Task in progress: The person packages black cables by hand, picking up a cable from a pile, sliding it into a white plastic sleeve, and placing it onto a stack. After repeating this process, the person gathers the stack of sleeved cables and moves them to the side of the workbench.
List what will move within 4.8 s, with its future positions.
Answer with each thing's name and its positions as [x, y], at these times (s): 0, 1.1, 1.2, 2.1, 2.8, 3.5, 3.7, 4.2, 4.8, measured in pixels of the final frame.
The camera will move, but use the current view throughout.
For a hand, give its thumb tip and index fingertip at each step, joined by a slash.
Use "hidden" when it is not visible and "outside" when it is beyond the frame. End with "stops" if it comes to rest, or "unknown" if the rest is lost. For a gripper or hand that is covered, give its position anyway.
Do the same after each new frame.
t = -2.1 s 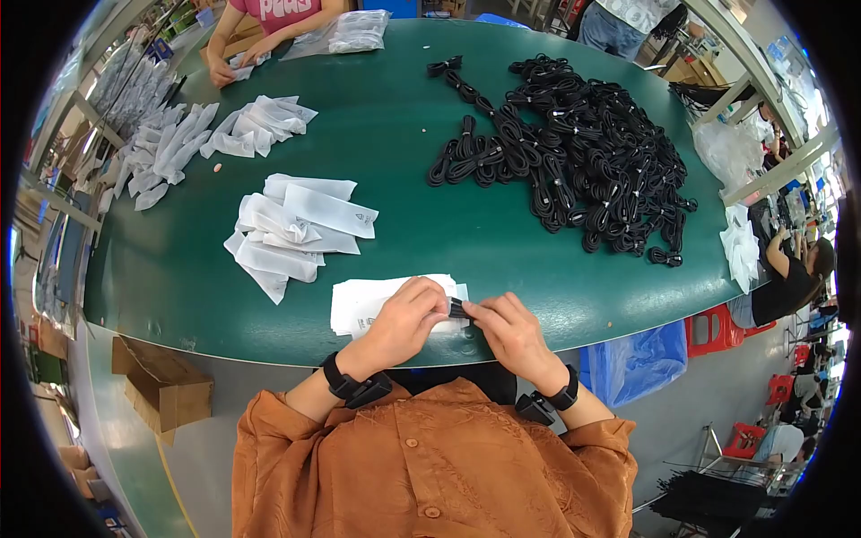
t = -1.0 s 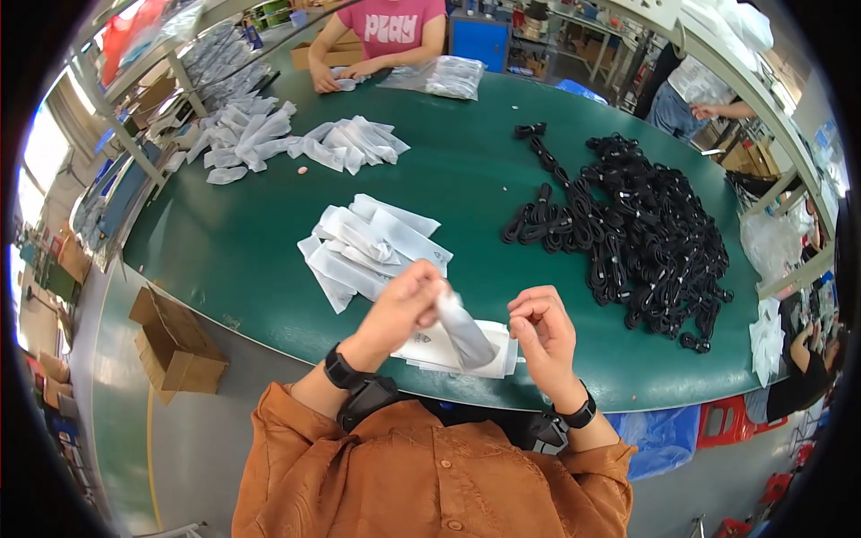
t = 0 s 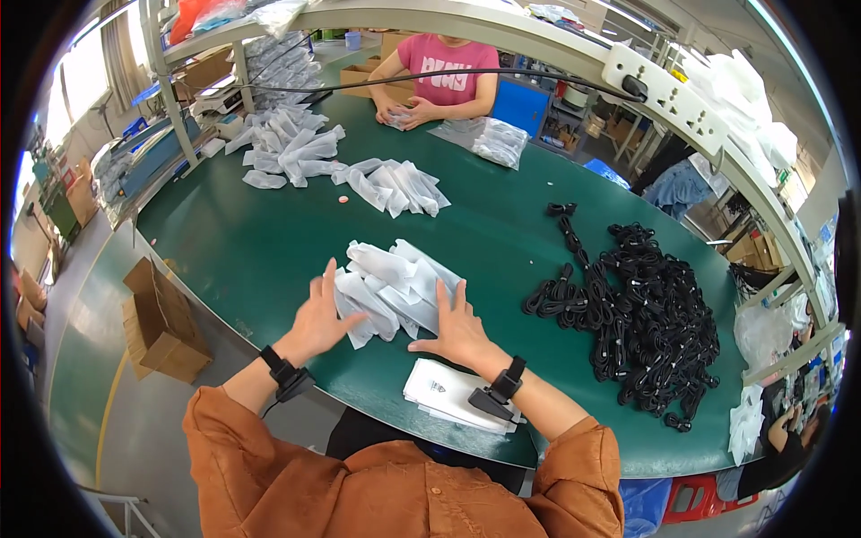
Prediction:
pile of sleeved cables: [393, 289] [368, 196] [365, 192] [366, 162] stops
coiled black cable: hidden hidden hidden hidden [534, 312] [492, 414] [483, 416] [472, 395] hidden
white plastic sleeve: hidden hidden hidden hidden [418, 382] [419, 381] [423, 372] [449, 387] [381, 280]
left hand: [357, 308]/[329, 257] [362, 225]/[340, 199] [354, 219]/[333, 196] [338, 202]/[314, 183] [463, 413]/[469, 399] [452, 392]/[451, 388] [449, 392]/[451, 390] [453, 382]/[453, 375] [355, 258]/[353, 250]
right hand: [414, 349]/[444, 279] [385, 236]/[405, 189] [382, 230]/[402, 185] [493, 295]/[516, 260] [540, 321]/[544, 307] [495, 429]/[504, 406] [485, 425]/[492, 405] [468, 408]/[471, 388] [507, 399]/[520, 384]

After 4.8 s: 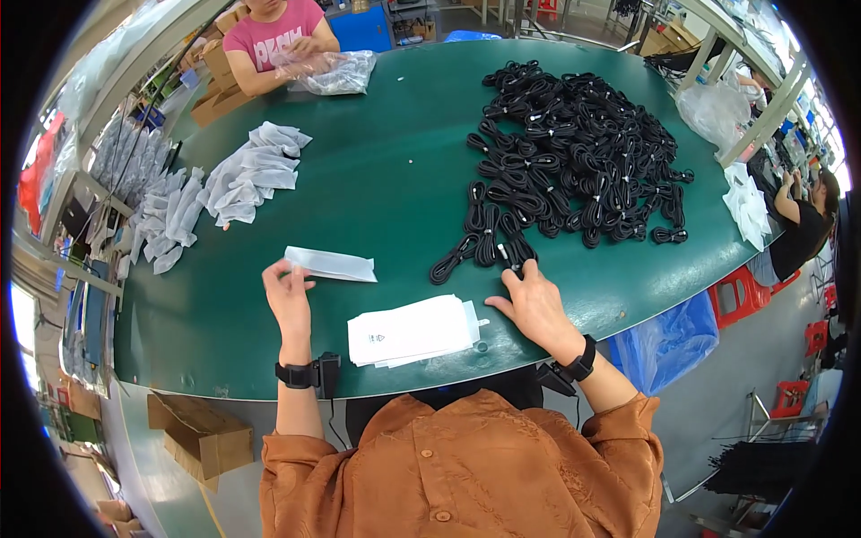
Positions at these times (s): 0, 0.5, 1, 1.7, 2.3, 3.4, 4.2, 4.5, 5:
coiled black cable: [510, 258] [493, 310] [477, 324] [470, 327] [462, 331] hidden hidden hidden hidden
white plastic sleeve: [408, 330] [406, 333] [404, 331] [407, 327] [439, 333] [335, 257] stops
coiled black cable: [453, 258] [453, 258] [453, 258] [453, 258] [453, 258] [461, 258] [488, 348] [478, 331] [417, 311]
white plastic sleeve: hidden hidden hidden hidden hidden [407, 334] [415, 312] [440, 333] [413, 308]
left hand: [296, 263]/[291, 258] [455, 331]/[454, 322] [442, 322]/[438, 320] [436, 333]/[437, 330] [442, 331]/[444, 328] [454, 331]/[452, 321] [458, 337]/[456, 332] [450, 325]/[447, 323] [395, 290]/[396, 291]
right hand: [502, 294]/[505, 274] [497, 319]/[498, 296] [490, 335]/[483, 311] [484, 339]/[473, 319] [472, 343]/[463, 326] [472, 273]/[466, 253] [480, 344]/[484, 343] [469, 339]/[471, 326] [445, 319]/[438, 302]

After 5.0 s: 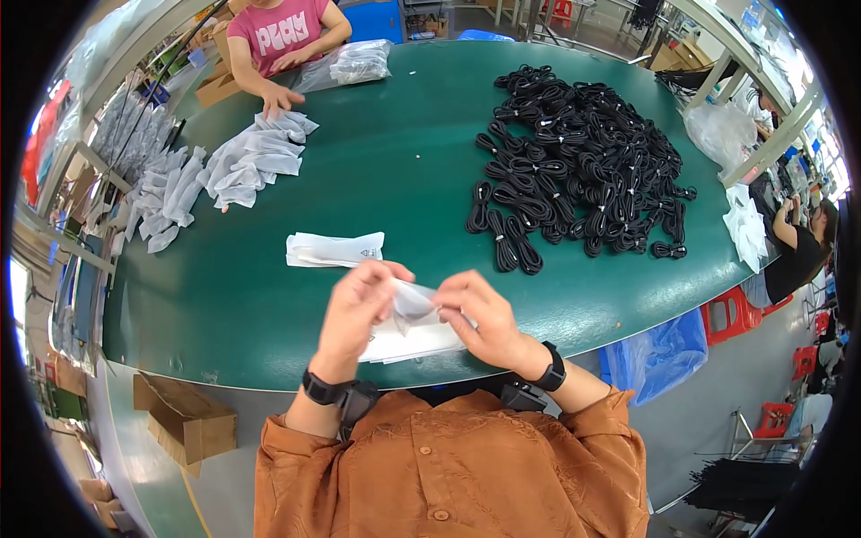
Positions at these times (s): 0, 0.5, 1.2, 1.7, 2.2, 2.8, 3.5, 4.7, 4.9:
white plastic sleeve: [412, 301] [312, 281] stops
coiled black cable: [502, 242] [497, 253] [476, 338] [443, 306] hidden hidden hidden hidden hidden
white plastic sleeve: hidden [410, 326] [405, 330] [426, 334] [324, 251] [357, 213] stops
coiled black cable: [523, 245] [523, 245] [523, 245] [523, 245] [524, 239] [482, 316] [462, 321] hidden hidden
white plastic sleeve: hidden hidden hidden hidden [405, 326] [401, 328] [430, 327] [329, 244] [329, 244]
coiled black cable: [479, 207] [479, 207] [479, 207] [479, 207] [479, 207] [479, 207] [479, 207] [482, 299] [487, 321]
left hand: [392, 282]/[392, 283] [427, 328]/[428, 313] [443, 326]/[441, 323] [429, 315]/[423, 311] [316, 256]/[312, 245] [442, 326]/[438, 321] [440, 323]/[435, 320] [451, 327]/[448, 322] [443, 325]/[437, 320]
right hand: [440, 314]/[434, 297] [506, 266]/[508, 248] [491, 343]/[483, 328] [464, 330]/[455, 308] [534, 259]/[537, 238] [506, 327]/[499, 313] [469, 331]/[463, 313] [507, 311]/[505, 292] [517, 333]/[510, 318]

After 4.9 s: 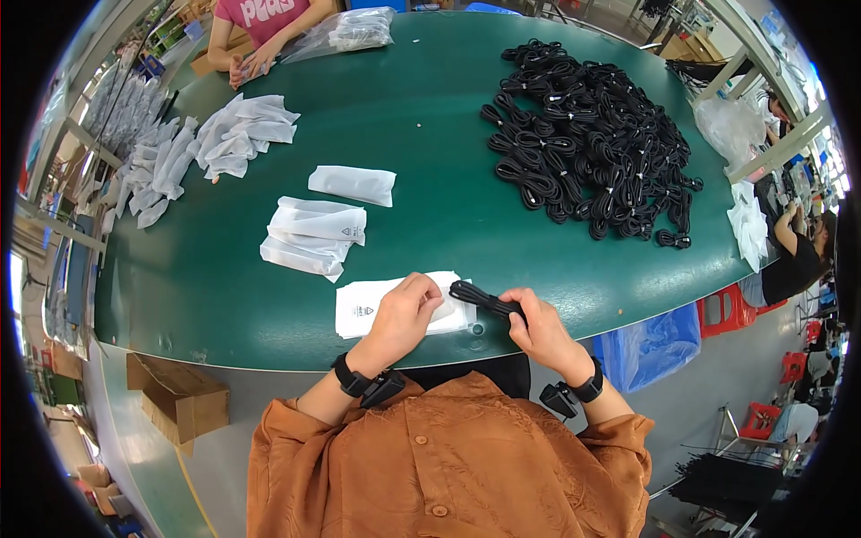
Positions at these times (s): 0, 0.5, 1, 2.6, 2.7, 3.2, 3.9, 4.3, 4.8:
coiled black cable: [486, 300] [469, 313] [430, 270] hidden hidden hidden hidden hidden hidden
white plastic sleeve: [394, 304] [399, 304] [419, 294] [331, 231] stops
coiled black cable: hidden hidden hidden [473, 302] [472, 303] [452, 312] hidden hidden hidden
white plastic sleeve: hidden hidden hidden [396, 303] [396, 303] [440, 315] [343, 232] [343, 179] [343, 179]
coiled black cable: hidden hidden hidden [507, 196] [507, 196] [507, 196] [507, 196] [509, 210] [481, 303]
left hand: [439, 302]/[434, 297] [437, 303]/[436, 301] [416, 278]/[412, 276] [437, 298]/[432, 295] [438, 298]/[432, 296] [443, 302]/[439, 299] [310, 208]/[314, 202] [428, 300]/[426, 285] [437, 301]/[434, 297]
right hand: [514, 313]/[508, 297] [484, 316]/[474, 298] [457, 302]/[447, 274] [504, 305]/[495, 296] [503, 306]/[494, 297] [475, 316]/[466, 298] [472, 238]/[467, 208] [517, 228]/[519, 212] [510, 312]/[502, 297]

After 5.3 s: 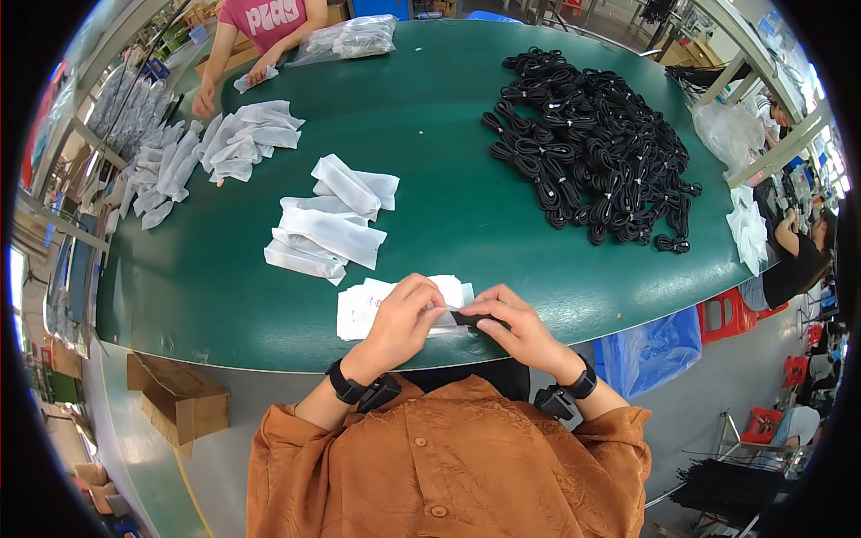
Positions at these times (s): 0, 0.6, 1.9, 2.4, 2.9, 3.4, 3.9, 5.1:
white plastic sleeve: [404, 307] [382, 255] [395, 244] [395, 244] [395, 244] [395, 244] [397, 248] hidden
coiled black cable: hidden hidden [511, 277] [481, 333] [474, 347] [397, 276] hidden hidden
white plastic sleeve: hidden [400, 309] [396, 309] [397, 306] [415, 328] [388, 281] [352, 266] hidden
stack of sleeved cables: hidden hidden hidden hidden hidden hidden [328, 217] [275, 224]
left hand: [441, 309]/[440, 307] [318, 218]/[321, 218] [436, 304]/[433, 301] [436, 312]/[436, 309] [441, 334]/[439, 330] [362, 251]/[370, 256] [326, 225]/[342, 223] [313, 270]/[303, 228]
right hand: [483, 321]/[466, 308] [540, 218]/[541, 193] [536, 285]/[526, 273] [505, 326]/[490, 324] [488, 334]/[474, 332] [446, 230]/[446, 219] [399, 208]/[404, 202] [326, 243]/[295, 202]

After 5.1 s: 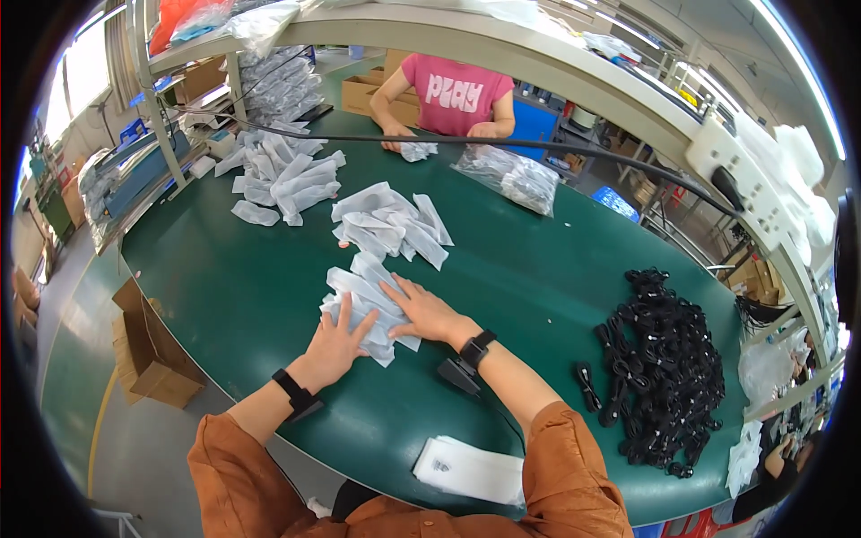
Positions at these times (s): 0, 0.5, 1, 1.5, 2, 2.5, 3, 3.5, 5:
stack of sleeved cables: [367, 304] [388, 230] [377, 197] stops
coiled black cable: hidden hidden hidden hidden [561, 434] [559, 450] [492, 465] [492, 467] hidden
white plastic sleeve: [470, 471] [470, 471] [470, 471] [470, 471] [470, 471] [460, 452] [459, 449] [473, 440] [443, 310]
bunch of coiled black cables: [632, 347] [632, 347] [637, 359] [592, 380] [584, 397] stops
left hand: [364, 353]/[379, 313] [373, 276]/[374, 237] [347, 271]/[356, 226] [439, 458]/[450, 441] [473, 466]/[481, 452] [474, 452]/[473, 449] [471, 450]/[472, 447] [482, 453]/[486, 451] [468, 463]/[472, 456]
right hand: [391, 338]/[383, 283] [407, 280]/[414, 245] [624, 342]/[648, 330] [575, 359]/[593, 345] [553, 446]/[574, 430] [553, 452]/[567, 438] [506, 477]/[507, 462] [483, 471]/[498, 455] [559, 423]/[567, 406]

